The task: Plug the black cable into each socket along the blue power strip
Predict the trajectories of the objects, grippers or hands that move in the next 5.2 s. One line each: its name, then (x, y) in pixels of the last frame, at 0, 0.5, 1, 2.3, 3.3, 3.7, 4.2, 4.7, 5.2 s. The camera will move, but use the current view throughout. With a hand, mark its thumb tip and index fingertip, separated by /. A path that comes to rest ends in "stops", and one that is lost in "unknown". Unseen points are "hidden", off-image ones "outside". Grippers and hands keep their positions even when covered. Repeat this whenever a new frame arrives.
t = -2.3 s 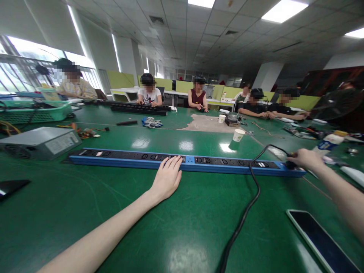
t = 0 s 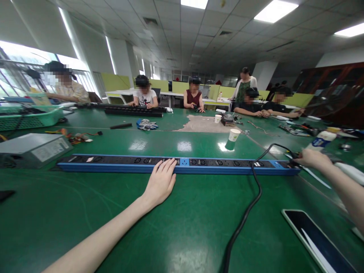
black power cable with plug: hidden hidden (259, 185) (170, 200) (87, 220) (100, 214) stops
left hand: (175, 174)/(179, 162) (176, 174)/(180, 162) (175, 174)/(179, 162) (171, 180)/(177, 180) (69, 156)/(68, 149) (70, 160)/(68, 152) (73, 160)/(73, 153) (74, 160)/(75, 154) (75, 160)/(76, 155)

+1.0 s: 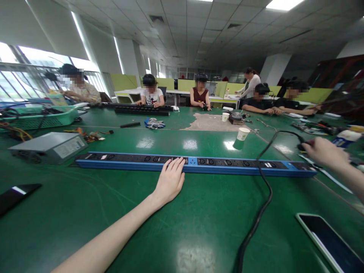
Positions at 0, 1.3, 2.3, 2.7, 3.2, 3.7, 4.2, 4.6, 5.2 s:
black power cable with plug: (269, 187) (182, 201) (104, 216) (114, 210) (113, 209) (113, 208) (114, 209) (112, 209) (105, 212)
left hand: (184, 174)/(188, 162) (185, 182)/(190, 181) (85, 155)/(84, 148) (86, 158)/(84, 150) (89, 158)/(88, 152) (90, 158)/(90, 153) (90, 158)/(91, 153) (92, 157)/(94, 153) (113, 146)/(125, 151)
right hand: (301, 145)/(307, 148) (262, 108)/(268, 105) (120, 151)/(124, 150) (112, 150)/(116, 149) (103, 152)/(109, 149) (103, 152)/(109, 150) (101, 156)/(110, 150) (103, 155)/(107, 152) (123, 125)/(127, 124)

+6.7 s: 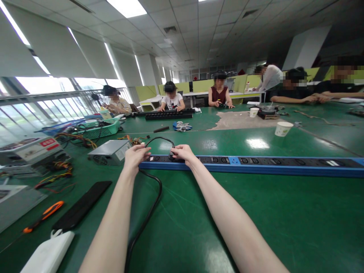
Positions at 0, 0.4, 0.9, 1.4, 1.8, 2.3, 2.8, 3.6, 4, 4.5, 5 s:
black power cable with plug: (152, 177) (159, 181) (162, 183) (163, 182) (163, 181) (164, 182) (163, 182) (175, 179) (235, 179) (213, 234) (212, 234)
left hand: (151, 148)/(147, 146) (159, 157)/(151, 148) (162, 157)/(162, 148) (161, 157)/(164, 146) (161, 157)/(164, 148) (162, 157)/(167, 152) (163, 157)/(168, 151) (190, 144)/(192, 139) (240, 191)/(236, 198) (199, 163)/(197, 161) (195, 167)/(195, 162)
right hand: (169, 149)/(173, 150) (168, 153)/(175, 154) (167, 150)/(173, 153) (175, 149)/(181, 153) (176, 150)/(185, 155) (175, 151)/(184, 155) (177, 148)/(184, 150) (221, 145)/(218, 142) (226, 137)/(225, 143) (213, 151)/(215, 152) (205, 152)/(206, 150)

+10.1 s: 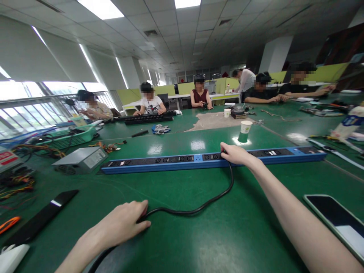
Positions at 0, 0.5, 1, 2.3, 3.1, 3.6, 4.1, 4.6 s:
black power cable with plug: (188, 213) (283, 266) (243, 154) (250, 189) (198, 146) (202, 150) stops
left hand: (152, 220)/(147, 218) outside/(238, 272) (235, 158)/(231, 154) (249, 198)/(244, 187) (199, 151)/(197, 148) (213, 169)/(219, 159) stops

